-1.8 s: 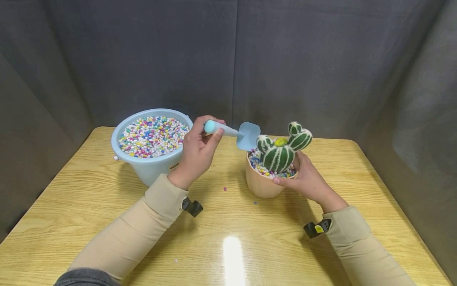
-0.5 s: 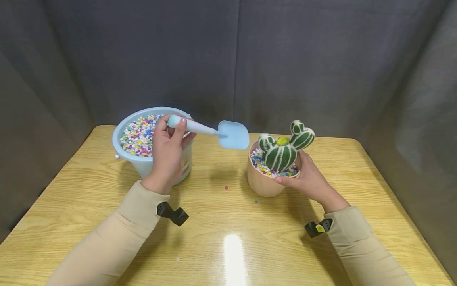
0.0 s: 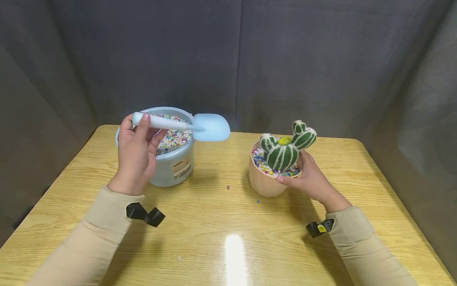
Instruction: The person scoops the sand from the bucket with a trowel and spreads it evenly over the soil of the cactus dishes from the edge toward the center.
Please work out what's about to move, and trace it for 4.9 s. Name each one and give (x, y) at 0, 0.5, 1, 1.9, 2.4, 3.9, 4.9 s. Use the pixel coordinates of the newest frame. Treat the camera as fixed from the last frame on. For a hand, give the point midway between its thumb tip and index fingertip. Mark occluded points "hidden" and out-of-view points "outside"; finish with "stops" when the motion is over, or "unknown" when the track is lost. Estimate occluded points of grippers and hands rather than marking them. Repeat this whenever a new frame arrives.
light blue plastic trowel: (189, 127) (156, 124) (130, 127) (125, 134) (126, 134) (144, 133) (141, 130)
left hand: (153, 116) (121, 115) (96, 117) (93, 123) (98, 122) (121, 121) (121, 117)

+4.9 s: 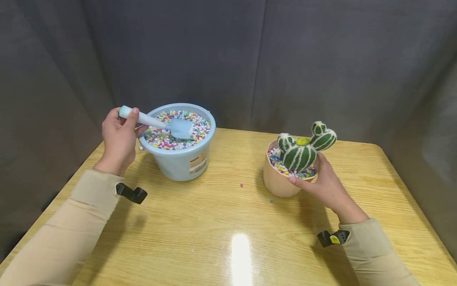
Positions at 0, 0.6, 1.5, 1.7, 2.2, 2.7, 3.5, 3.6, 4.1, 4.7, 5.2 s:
light blue plastic trowel: (161, 126) (164, 128) (165, 128) (164, 128) (163, 126) (168, 123) (201, 124) (205, 126) (223, 130) (236, 136) (240, 139)
left hand: (144, 112) (144, 120) (142, 120) (140, 120) (138, 119) (141, 116) (172, 114) (176, 115) (195, 119) (211, 123) (217, 125)

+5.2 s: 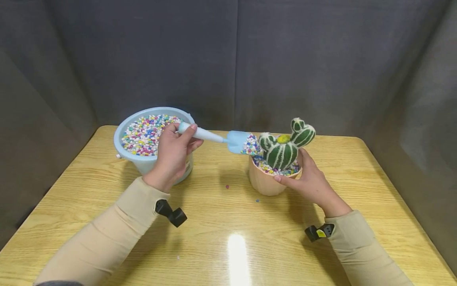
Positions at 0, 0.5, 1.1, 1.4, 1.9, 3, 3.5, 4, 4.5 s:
left hand: (197, 127) (199, 127) (200, 127) (200, 126) (201, 126) (203, 126) (205, 124) stops

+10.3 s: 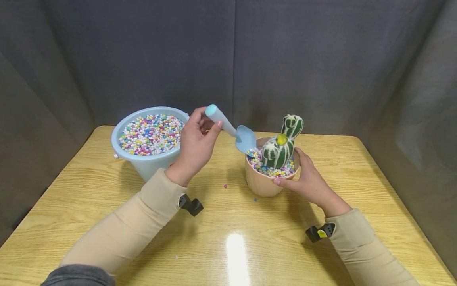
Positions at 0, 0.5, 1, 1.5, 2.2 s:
light blue plastic trowel: (234, 132) (236, 131) (237, 129) (239, 127) (192, 120)
left hand: (221, 119) (223, 119) (226, 117) (227, 119) (164, 109)

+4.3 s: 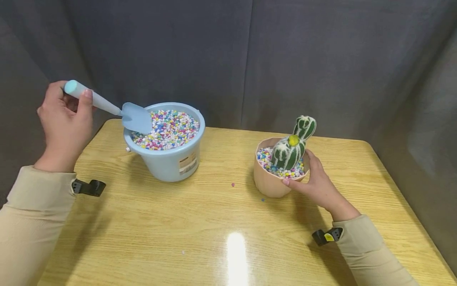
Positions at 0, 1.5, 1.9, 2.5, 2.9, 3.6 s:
light blue plastic trowel: (115, 110) (141, 126) (139, 125) (139, 120) (139, 121) (149, 117)
left hand: (95, 93) (117, 111) (115, 113) (111, 111) (110, 111) (118, 108)

